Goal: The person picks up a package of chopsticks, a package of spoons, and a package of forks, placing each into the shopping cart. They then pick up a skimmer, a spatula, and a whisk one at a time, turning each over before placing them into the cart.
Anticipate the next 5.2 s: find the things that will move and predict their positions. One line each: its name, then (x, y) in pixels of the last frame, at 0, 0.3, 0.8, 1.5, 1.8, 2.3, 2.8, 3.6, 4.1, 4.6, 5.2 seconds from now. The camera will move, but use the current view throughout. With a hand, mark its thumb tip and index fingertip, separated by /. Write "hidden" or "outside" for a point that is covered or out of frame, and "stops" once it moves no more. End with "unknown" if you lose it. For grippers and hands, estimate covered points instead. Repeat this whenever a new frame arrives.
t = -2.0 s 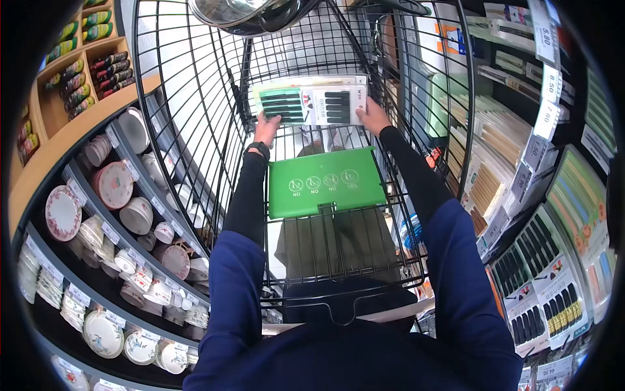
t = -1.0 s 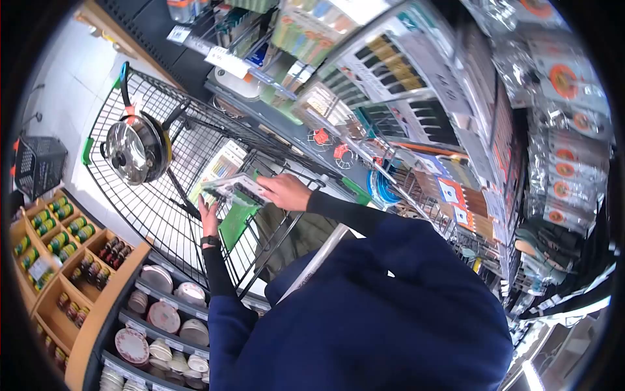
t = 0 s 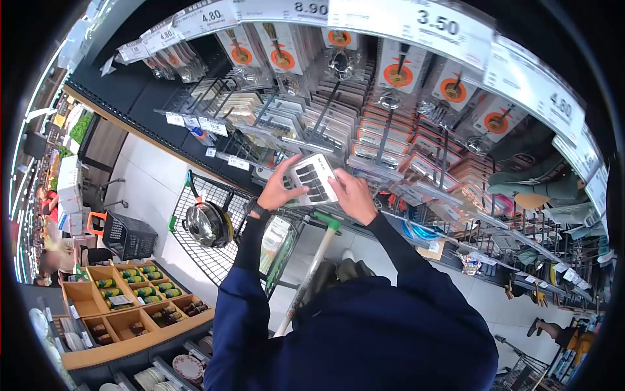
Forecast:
black wire shopping cart with green trim: (249, 235) (249, 235) (249, 235) (249, 235) (249, 235) (249, 235) (249, 235) (228, 250) (201, 255) (194, 255) (185, 244)
pack of dark green chopsticks: (311, 183) (307, 190) (312, 179) (312, 183) (313, 185) (314, 178) (306, 168) (306, 168) hidden hidden hidden
left hand: (307, 190)/(297, 154) (305, 181)/(306, 168) (300, 160)/(300, 151) (299, 162)/(300, 153) (301, 164)/(302, 156) (303, 151)/(305, 147) (292, 192)/(288, 186) (256, 290)/(257, 291) (246, 284)/(248, 282) (237, 281)/(236, 278) (221, 268)/(220, 267)
right hand: (331, 180)/(337, 180) (332, 175)/(334, 176) (338, 164)/(335, 160) (338, 163)/(336, 160) (340, 164)/(336, 162) (337, 168)/(338, 164) (347, 206)/(344, 199) (290, 256)/(281, 247) (252, 251)/(258, 248) (243, 252)/(251, 250) (229, 240)/(233, 237)

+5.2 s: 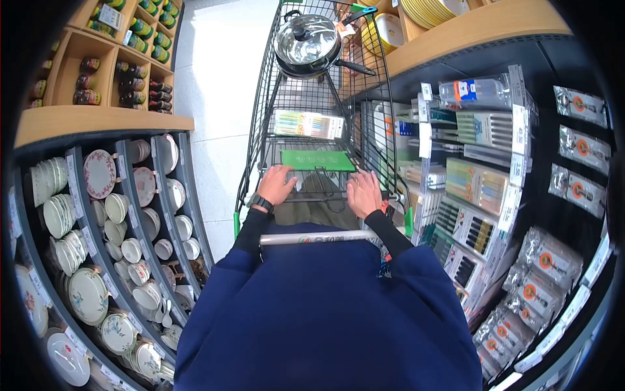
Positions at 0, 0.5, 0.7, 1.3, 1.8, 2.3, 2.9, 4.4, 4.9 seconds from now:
black wire shopping cart with green trim: (312, 122) (330, 95) (326, 91) (310, 104) (320, 103) stops
pack of pastel multicolored chopsticks: (308, 124) (308, 124) (308, 124) (308, 124) (304, 126) (295, 128) (310, 120) (438, 189) (453, 186)
left hand: (295, 178)/(291, 169) (288, 149)/(285, 143) (296, 164)/(291, 155) (310, 132)/(308, 130) (322, 138)/(320, 133) (320, 138)/(319, 133) (328, 131)/(322, 110) (487, 203)/(483, 202) (502, 186)/(500, 186)
right hand: (349, 185)/(350, 183) (329, 157)/(331, 150) (336, 140)/(337, 140) (327, 127)/(332, 126) (318, 116)/(332, 120) (322, 122)/(328, 122) (337, 123)/(342, 124) (474, 235)/(473, 229) (479, 228)/(486, 219)

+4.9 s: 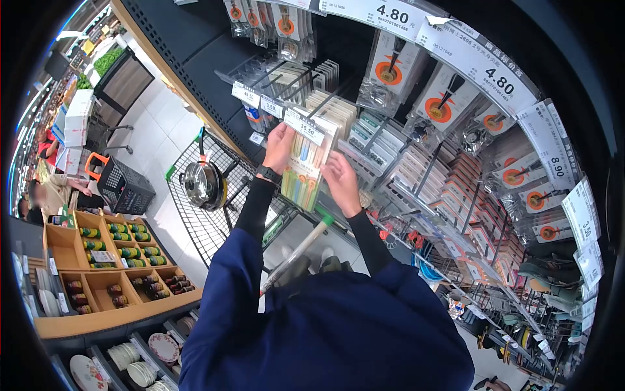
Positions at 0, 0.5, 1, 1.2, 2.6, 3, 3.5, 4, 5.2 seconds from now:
black wire shopping cart with green trim: (234, 197) (234, 197) (234, 197) (234, 197) (219, 219) (209, 222) (201, 224) (225, 195) (225, 195)
pack of pastel multicolored chopsticks: (307, 166) (310, 166) (317, 159) (320, 160) (318, 145) stops
white pack of light green chopsticks: (251, 215) (251, 215) (251, 215) (251, 215) (251, 215) (251, 215) (251, 215) (251, 215) (243, 228)
left hand: (294, 125)/(301, 125) (296, 127)/(303, 126) (303, 129)/(308, 125) (302, 128)/(306, 125) (241, 250)/(240, 250) (240, 250)/(236, 249) (242, 248)/(239, 244) (232, 224)/(233, 224) (237, 227)/(236, 223)
right hand: (321, 167)/(324, 152) (323, 167)/(327, 152) (325, 173)/(329, 163) (329, 181)/(335, 172) (266, 240)/(262, 238) (267, 246)/(264, 244) (258, 249)/(252, 239) (264, 216)/(268, 215) (258, 220)/(257, 217)

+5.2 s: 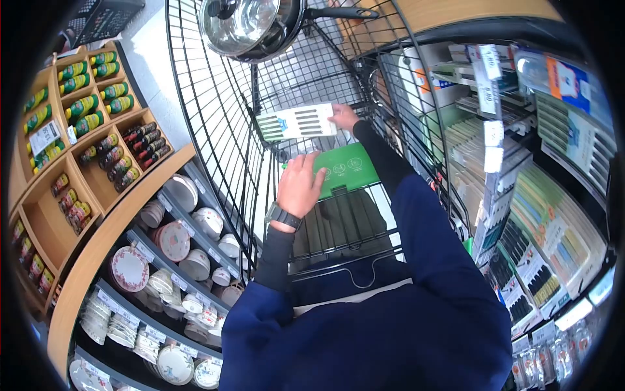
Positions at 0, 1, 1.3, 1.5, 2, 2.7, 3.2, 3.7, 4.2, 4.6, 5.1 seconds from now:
black wire shopping cart with green trim: (308, 137) (308, 137) (308, 137) (308, 137) (308, 137) (308, 137) (308, 137) (317, 152) (309, 200) (311, 240) (329, 272)
white pack of light green chopsticks: (296, 122) (511, 229) (567, 227) (580, 228) (582, 221) (570, 184) (582, 179) stops
left hand: (321, 169)/(317, 153) (505, 213)/(503, 182) (578, 200)/(576, 181) (605, 203)/(603, 188) (610, 200)/(608, 178) (596, 161)/(595, 150) (428, 216)/(422, 189) (288, 283)/(280, 270) (297, 319)/(285, 308) (313, 337)/(299, 330) (325, 343)/(318, 342)
right hand: (325, 117)/(321, 107) (561, 234)/(558, 218) (581, 248)/(584, 227) (582, 241)/(587, 215) (584, 230)/(585, 199) (543, 204)/(553, 178) (462, 268)/(470, 255) (436, 273)/(443, 262) (418, 294)/(422, 285) (410, 312)/(410, 308) (413, 320)/(414, 317)

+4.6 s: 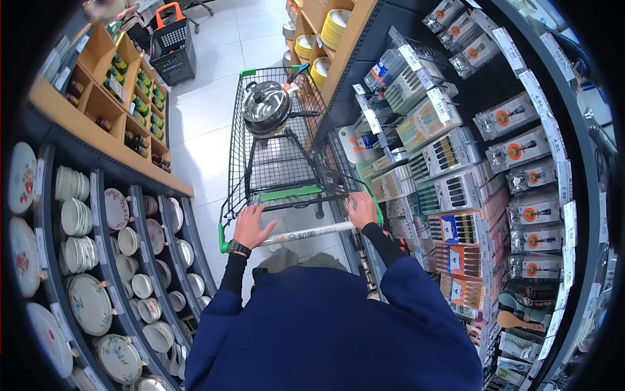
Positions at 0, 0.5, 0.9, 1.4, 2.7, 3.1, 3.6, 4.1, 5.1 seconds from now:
black wire shopping cart with green trim: (283, 158) (292, 200) (297, 232) (287, 272) (327, 343) (343, 360) (351, 379) outside outside
left hand: (273, 223)/(264, 207) (281, 266)/(275, 259) (287, 302)/(279, 297) (270, 335)/(266, 334) (320, 390)/(312, 386) outside outside outside outside
right hand: (351, 200)/(351, 199) (365, 236)/(364, 234) (366, 269)/(366, 266) (356, 307)/(357, 303) (381, 361)/(380, 355) (391, 375)/(389, 370) (391, 390)/(390, 386) outside outside

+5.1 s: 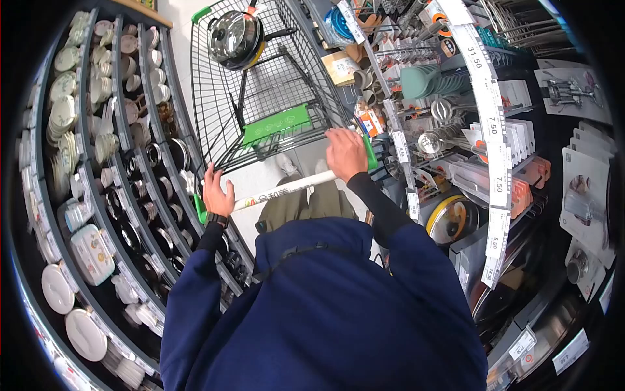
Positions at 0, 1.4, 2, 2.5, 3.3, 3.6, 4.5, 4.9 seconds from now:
black wire shopping cart with green trim: (266, 96) (257, 124) (258, 141) (260, 137) (271, 110) stops
steel skimmer with orange label: (449, 139) (449, 139) (449, 139) (449, 139) (449, 139) (449, 139) (439, 154) (432, 189)
left hand: (226, 181)/(220, 169) (225, 228)/(219, 219) (232, 251)/(228, 243) (245, 250)/(246, 246) (323, 242)/(326, 227) (344, 235)/(349, 215) (356, 204)/(346, 189) (352, 197)/(342, 181)
right hand: (332, 145)/(329, 134) (318, 196)/(314, 187) (324, 221)/(321, 215) (335, 215)/(336, 211) (482, 220)/(499, 227) (485, 219)/(498, 219) (454, 143)/(464, 143) (440, 180)/(445, 171)

